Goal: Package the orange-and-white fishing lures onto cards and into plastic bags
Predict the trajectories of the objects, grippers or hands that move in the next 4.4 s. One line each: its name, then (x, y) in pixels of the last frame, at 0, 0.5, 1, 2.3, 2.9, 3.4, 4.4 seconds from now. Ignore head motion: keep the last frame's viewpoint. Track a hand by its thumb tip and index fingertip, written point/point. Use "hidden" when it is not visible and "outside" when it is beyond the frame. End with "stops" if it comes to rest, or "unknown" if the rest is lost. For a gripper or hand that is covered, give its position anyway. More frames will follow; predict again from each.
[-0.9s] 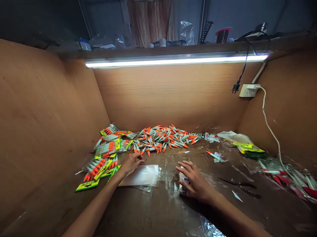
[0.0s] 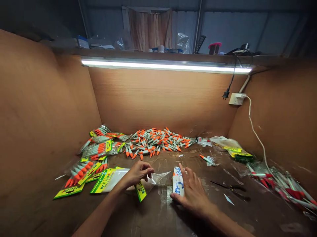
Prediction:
white card with blue lettering holding orange-and-white lures: (179, 182) (179, 172) (171, 182) (177, 179) (176, 177) (174, 182) (170, 184)
clear plastic bag with yellow-green header: (152, 182) (147, 183) (144, 189) (147, 182) (145, 182) (148, 186) (147, 183)
left hand: (156, 169)/(153, 176) (154, 174)/(149, 180) (154, 181)/(157, 174) (154, 181)/(155, 171) (154, 176)/(157, 170) (158, 180)/(158, 169) (168, 198)/(164, 185)
right hand: (177, 192)/(180, 165) (193, 184)/(183, 161) (189, 192)/(175, 167) (193, 189)/(181, 165) (192, 187)/(181, 164) (191, 190)/(177, 168) (186, 195)/(176, 169)

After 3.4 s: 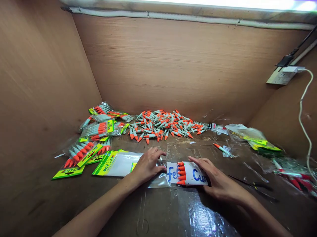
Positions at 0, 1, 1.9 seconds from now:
clear plastic bag with yellow-green header: (155, 175) (154, 172) (157, 169)
left hand: (166, 169)/(166, 157) (179, 191)/(173, 175) (177, 188)/(177, 161)
right hand: (208, 185)/(191, 158) (200, 190)/(189, 159) (196, 193)/(185, 169)

